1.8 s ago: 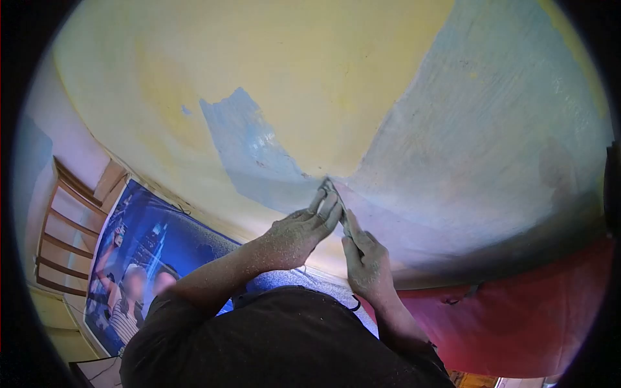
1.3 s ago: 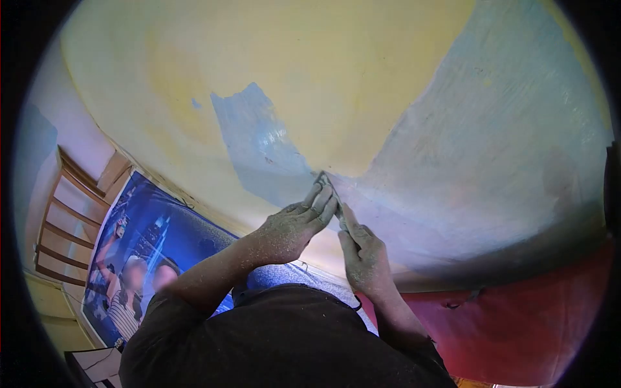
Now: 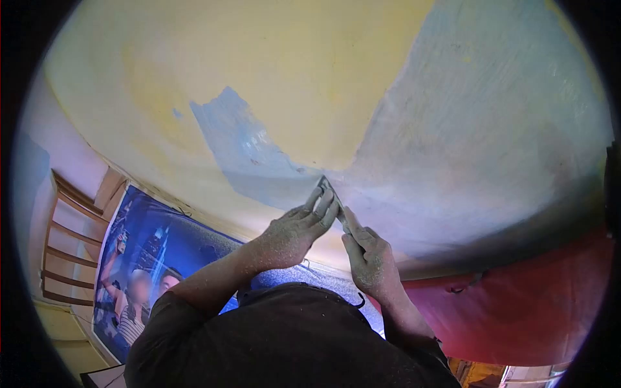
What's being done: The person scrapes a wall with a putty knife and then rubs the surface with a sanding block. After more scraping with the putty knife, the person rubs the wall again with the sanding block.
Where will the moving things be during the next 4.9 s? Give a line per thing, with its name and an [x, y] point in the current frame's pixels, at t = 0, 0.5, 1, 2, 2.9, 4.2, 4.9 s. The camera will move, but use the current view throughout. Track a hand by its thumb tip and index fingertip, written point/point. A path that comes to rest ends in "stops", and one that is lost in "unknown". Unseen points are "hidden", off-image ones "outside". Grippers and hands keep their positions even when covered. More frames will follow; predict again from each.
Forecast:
metal putty knife with pale handle: [342, 213] [331, 207] [337, 210] [348, 211] [331, 202] [320, 195] [341, 207]
left hand: [304, 236]/[332, 202] [300, 231]/[324, 195] [303, 231]/[325, 198] [312, 232]/[339, 198] [302, 225]/[319, 186] [289, 220]/[305, 178] [306, 225]/[326, 187]
right hand: [346, 237]/[347, 206] [339, 231]/[339, 201] [341, 233]/[342, 203] [355, 239]/[354, 204] [340, 224]/[340, 196] [325, 212]/[327, 187] [349, 225]/[344, 213]

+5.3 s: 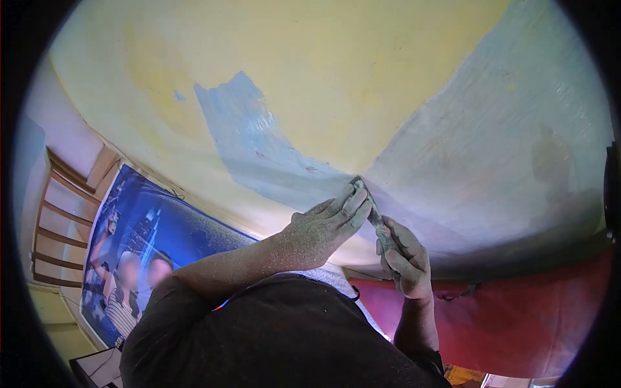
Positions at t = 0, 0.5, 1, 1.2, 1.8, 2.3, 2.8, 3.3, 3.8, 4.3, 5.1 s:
metal putty knife with pale handle: [377, 222] [386, 223] [384, 222] [386, 223] [376, 218] [362, 212] [347, 208] [350, 206] [399, 228] [396, 220] [383, 218]
left hand: [333, 236]/[365, 204] [348, 238]/[375, 203] [346, 236]/[370, 198] [348, 234]/[369, 199] [339, 233]/[359, 195] [329, 229]/[348, 190] [306, 225]/[332, 181] [314, 223]/[330, 180] [363, 242]/[383, 201] [359, 238]/[377, 195] [349, 234]/[365, 189]
right hand: [390, 249]/[381, 222] [403, 246]/[393, 222] [398, 242]/[385, 219] [401, 242]/[387, 219] [393, 245]/[380, 220] [374, 235]/[362, 210] [357, 229]/[351, 203] [358, 228]/[349, 201] [412, 250]/[402, 223] [410, 241]/[397, 214] [398, 241]/[385, 214]

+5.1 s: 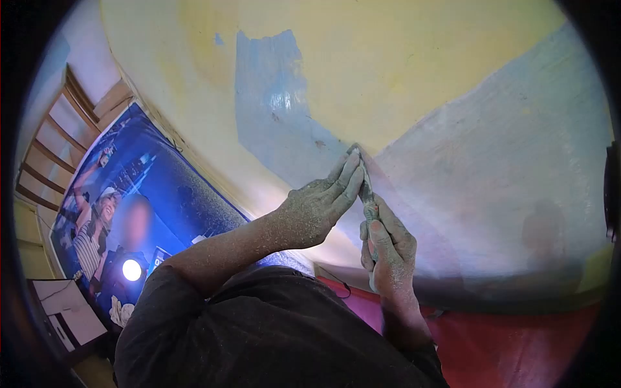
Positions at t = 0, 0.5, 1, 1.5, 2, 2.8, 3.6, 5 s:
metal putty knife with pale handle: [369, 201] [370, 207] [356, 188] [345, 187] [350, 192] [325, 166] [329, 168] [381, 208]
left hand: [333, 210]/[359, 169] [330, 207]/[358, 168] [317, 198]/[342, 155] [310, 195]/[335, 151] [315, 195]/[338, 152] [294, 180]/[310, 130] [296, 181]/[314, 130] [342, 214]/[374, 173]
right hand: [377, 225]/[371, 198] [375, 225]/[370, 196] [362, 209]/[357, 183] [349, 206]/[346, 178] [352, 210]/[351, 179] [329, 184]/[327, 159] [334, 185]/[333, 156] [388, 234]/[382, 204]

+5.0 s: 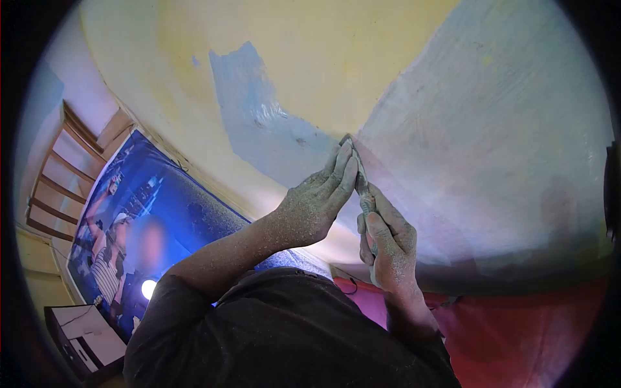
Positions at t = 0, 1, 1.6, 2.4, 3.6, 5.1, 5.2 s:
metal putty knife with pale handle: [364, 192] [363, 195] [369, 204] [352, 186] [327, 165] [318, 161] [322, 166]
left hand: [329, 204]/[352, 159] [329, 202]/[351, 157] [332, 209]/[356, 165] [319, 198]/[338, 150] [299, 180]/[308, 128] [291, 175]/[299, 120] [293, 182]/[304, 128]
right hand: [372, 217]/[365, 188] [370, 217]/[363, 189] [374, 223]/[367, 192] [359, 207]/[351, 181] [334, 185]/[329, 161] [321, 176]/[318, 152] [323, 184]/[318, 155]

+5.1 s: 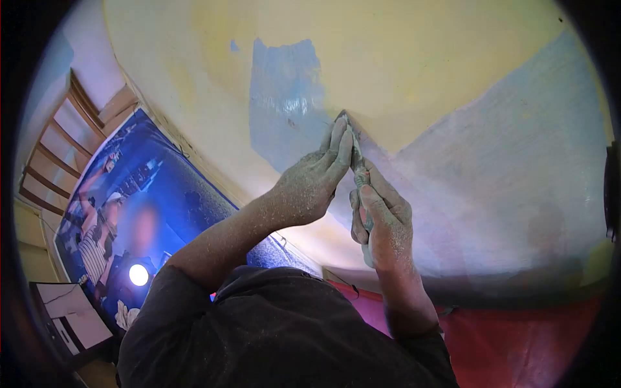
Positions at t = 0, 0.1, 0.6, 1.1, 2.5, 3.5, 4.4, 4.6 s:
metal putty knife with pale handle: [360, 172] [364, 177] [357, 175] [354, 169] [350, 172] [390, 226] [406, 224] [406, 221]
left hand: [327, 180]/[348, 130] [327, 187]/[350, 138] [322, 182]/[344, 135] [328, 182]/[342, 129] [319, 180]/[333, 125] [354, 224]/[387, 183] [394, 220]/[415, 199] [393, 220]/[413, 190]
right hand: [366, 188]/[359, 163] [368, 195]/[361, 166] [361, 195]/[355, 165] [361, 187]/[354, 163] [352, 190]/[343, 163] [402, 241]/[384, 227] [396, 245]/[405, 229] [403, 253]/[406, 221]

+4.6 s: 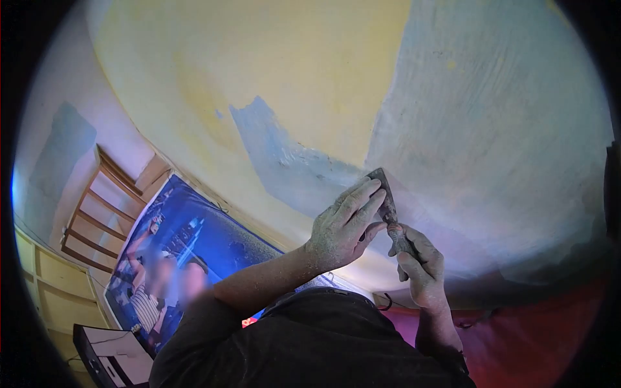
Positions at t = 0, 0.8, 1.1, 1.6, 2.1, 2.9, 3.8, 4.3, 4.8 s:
metal putty knife with pale handle: [393, 224] [387, 221] [388, 225] [383, 217] [382, 219] [376, 215] [361, 209] [339, 190] [317, 181]
left hand: [380, 226]/[383, 192] [373, 225]/[375, 187] [371, 231]/[376, 191] [364, 229]/[367, 184] [352, 226]/[368, 187] [342, 225]/[357, 184] [331, 219]/[341, 178] [314, 207]/[318, 161] [296, 200]/[294, 155]
right hand: [399, 257]/[398, 225] [395, 235]/[386, 214] [394, 236]/[386, 215] [390, 230]/[381, 211] [389, 232]/[380, 213] [381, 227]/[375, 209] [366, 220]/[361, 204] [345, 200]/[338, 187] [321, 191]/[317, 179]

